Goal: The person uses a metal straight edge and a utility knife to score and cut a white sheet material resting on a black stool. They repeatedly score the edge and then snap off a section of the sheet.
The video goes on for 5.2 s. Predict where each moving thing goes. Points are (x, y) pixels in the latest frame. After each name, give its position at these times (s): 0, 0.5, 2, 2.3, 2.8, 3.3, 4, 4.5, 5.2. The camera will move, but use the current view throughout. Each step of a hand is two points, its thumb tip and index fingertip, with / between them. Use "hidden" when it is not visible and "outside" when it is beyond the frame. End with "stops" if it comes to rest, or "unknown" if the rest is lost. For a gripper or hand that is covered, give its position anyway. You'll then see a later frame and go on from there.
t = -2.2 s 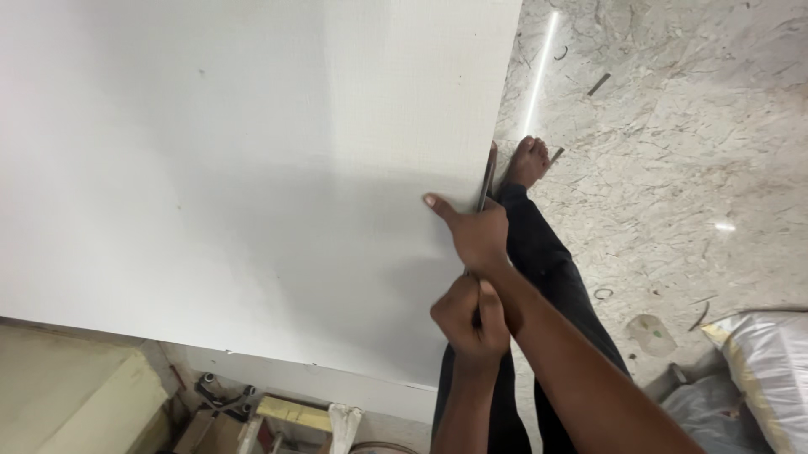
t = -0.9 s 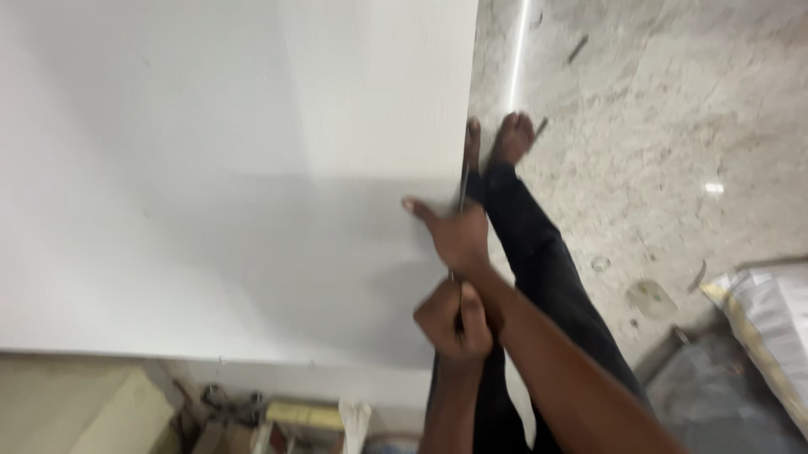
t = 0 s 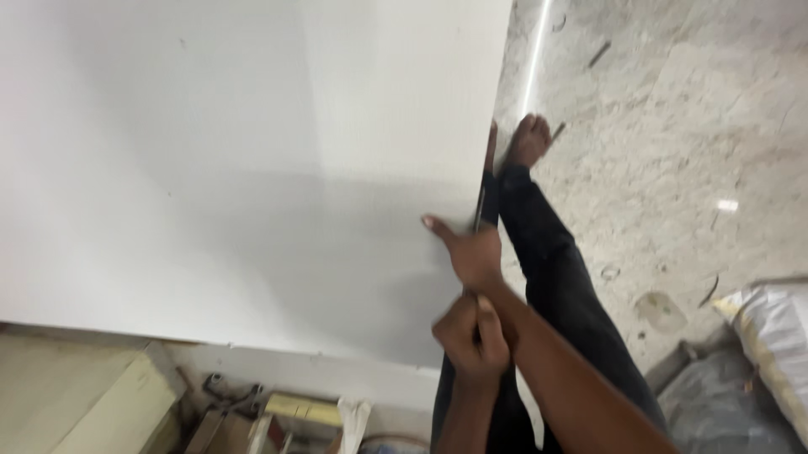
long flat metal file: (476, 246) (496, 153) (476, 252) (468, 291) (479, 275) (471, 262) (466, 286) (463, 347) (462, 348)
left hand: (482, 289)/(487, 317) (514, 212)/(508, 246) (483, 309)/(486, 338) (476, 320)/(486, 347) (491, 342)/(486, 362) (477, 318)/(476, 342) (476, 327)/(478, 349) (462, 401)/(463, 430) (456, 403)/(456, 435)
right hand: (419, 207)/(440, 213) (439, 136)/(505, 109) (426, 230)/(445, 239) (423, 246)/(442, 247) (431, 256)/(452, 241) (423, 234)/(436, 244) (417, 250)/(441, 246) (491, 265)/(495, 244) (465, 239)/(476, 234)

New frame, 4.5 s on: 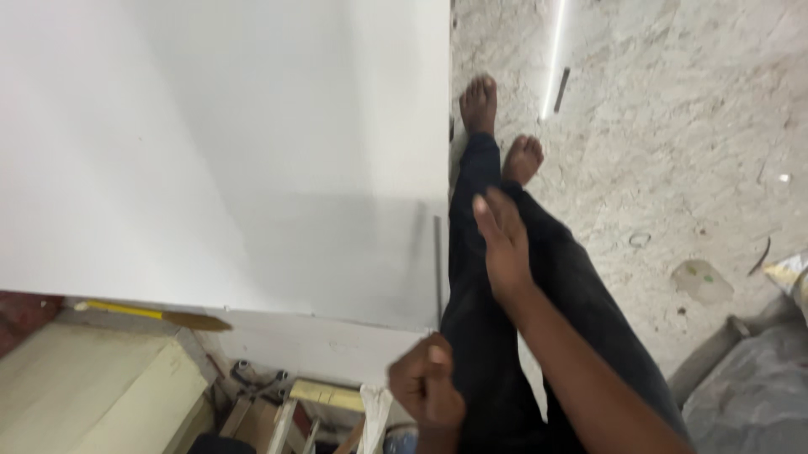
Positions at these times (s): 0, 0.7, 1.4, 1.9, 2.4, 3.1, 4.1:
long flat metal file: (438, 290) (436, 290) (414, 278) (411, 276) (422, 271) (431, 250) (446, 225)
left hand: (434, 346)/(438, 381) (428, 349)/(430, 385) (404, 332)/(403, 369) (404, 328)/(400, 363) (418, 323)/(410, 359) (440, 295)/(428, 326) (452, 249)/(451, 279)
right hand: (474, 206)/(483, 190) (443, 177)/(455, 171) (493, 159)/(479, 170) (432, 183)/(449, 177) (448, 173)/(451, 179) (470, 185)/(464, 184) (394, 190)/(432, 195)

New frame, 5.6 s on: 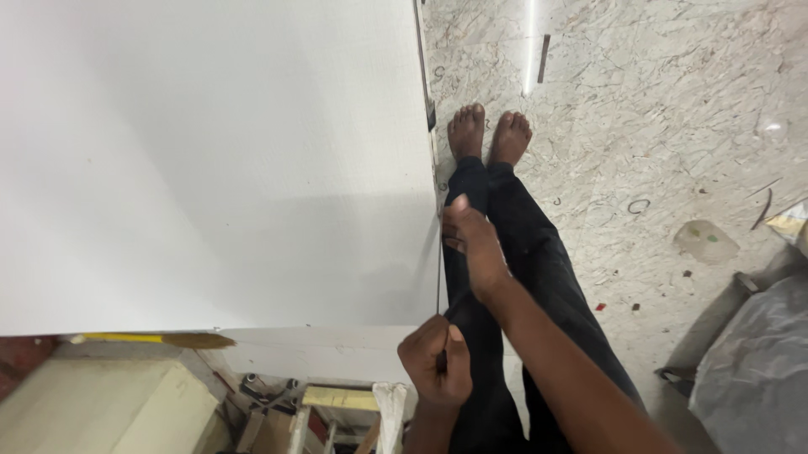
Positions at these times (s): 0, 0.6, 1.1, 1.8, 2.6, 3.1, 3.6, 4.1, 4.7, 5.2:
long flat metal file: (439, 280) (436, 262) (441, 274) (436, 346) (438, 372) (430, 336) (435, 281) (439, 258) (437, 262) (432, 253)
left hand: (454, 325)/(444, 357) (457, 321)/(455, 352) (462, 323)/(458, 351) (464, 354)/(476, 364) (477, 393)/(481, 418) (461, 378)/(453, 410) (433, 353)/(424, 371) (450, 306)/(446, 337) (444, 304)/(447, 335) (438, 307)/(437, 338)
right hand: (462, 198)/(441, 217) (384, 242)/(408, 246) (400, 233)/(427, 237) (405, 279)/(428, 268) (459, 229)/(462, 216) (442, 221)/(451, 220) (466, 239)/(460, 243) (407, 234)/(424, 237) (386, 227)/(411, 229) (387, 228)/(417, 238)

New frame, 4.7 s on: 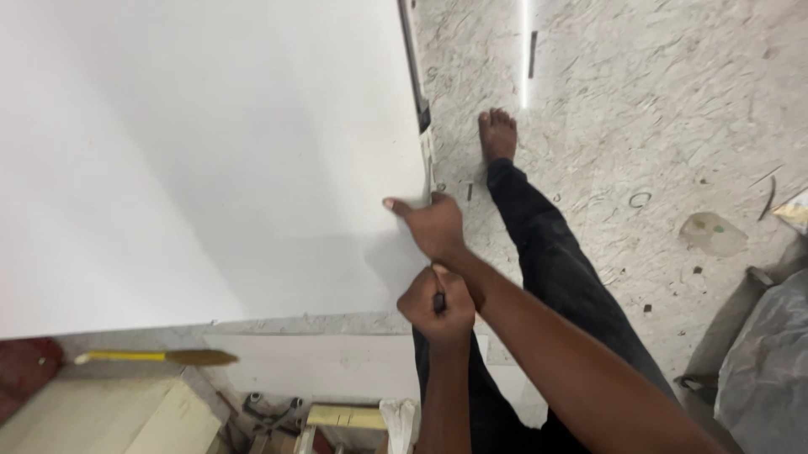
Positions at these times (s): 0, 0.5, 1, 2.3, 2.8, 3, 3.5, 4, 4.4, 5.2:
long flat metal file: (434, 227) (428, 220) (428, 219) (438, 262) (441, 281) (437, 275) (442, 287) (446, 298) (449, 317) (444, 316)
left hand: (442, 262)/(446, 294) (436, 266)/(436, 300) (440, 268)/(443, 302) (450, 304)/(452, 336) (451, 316)/(456, 346) (452, 327)/(453, 356) (455, 332)/(455, 360) (460, 336)/(462, 363) (463, 361)/(461, 386) (457, 348)/(458, 372)
right hand: (381, 197)/(407, 203) (383, 201)/(415, 216) (385, 206)/(417, 220) (393, 244)/(421, 244) (396, 255)/(421, 252) (398, 261)/(420, 259) (400, 262)/(426, 256) (400, 287)/(422, 267) (402, 299)/(431, 270) (398, 293)/(418, 277)

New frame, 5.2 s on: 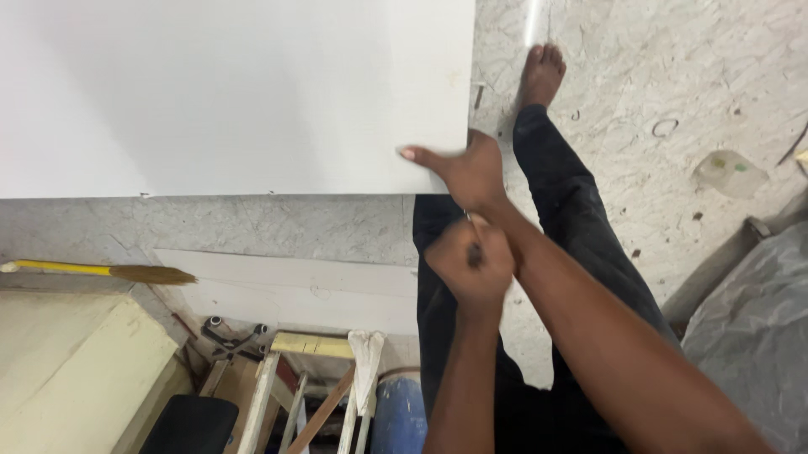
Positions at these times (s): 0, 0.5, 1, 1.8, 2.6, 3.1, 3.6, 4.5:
long flat metal file: (470, 187) (463, 248) (406, 235) (472, 214) (481, 161) (475, 155) (468, 159) (466, 156)
left hand: (490, 222)/(486, 254) (462, 288)/(459, 328) (386, 289)/(376, 331) (466, 263)/(433, 284) (459, 210)/(427, 222) (445, 192)/(405, 207) (438, 197)/(398, 205) (431, 203)/(395, 211)
right hand: (407, 154)/(433, 145) (517, 151)/(521, 140) (476, 132)/(481, 137) (456, 205)/(432, 198) (484, 130)/(457, 131) (548, 59)/(522, 98) (530, 71)/(512, 122) (528, 69)/(506, 118)

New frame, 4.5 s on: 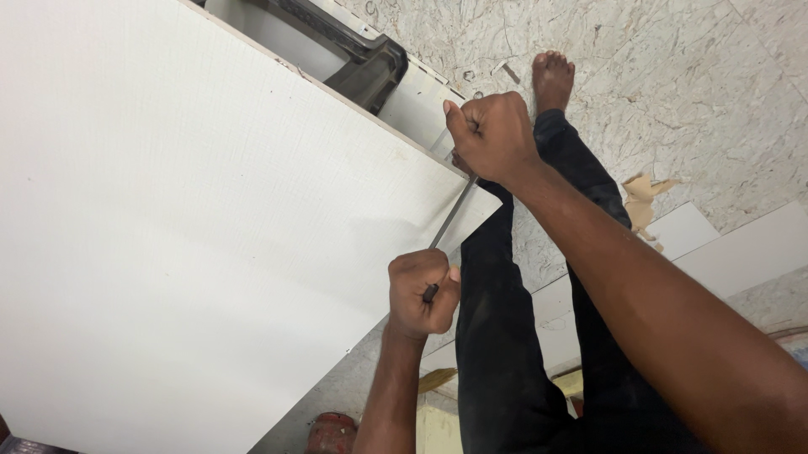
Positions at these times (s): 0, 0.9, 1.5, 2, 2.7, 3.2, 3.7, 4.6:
long flat metal file: (454, 211) (472, 196) (463, 200) (466, 198) (473, 183) (468, 191) (495, 225) (487, 284)
left hand: (451, 270)/(427, 299) (473, 251)/(451, 289) (476, 258)/(453, 292) (469, 254)/(445, 285) (483, 229)/(470, 260) (473, 236)/(455, 270) (503, 299)/(488, 329) (483, 364)/(456, 395)
right hand: (446, 107)/(471, 146) (530, 39)/(510, 77) (452, 107)/(488, 144) (460, 103)/(493, 144) (457, 98)/(485, 142) (459, 95)/(484, 139) (602, 106)/(568, 124) (508, 228)/(501, 217)

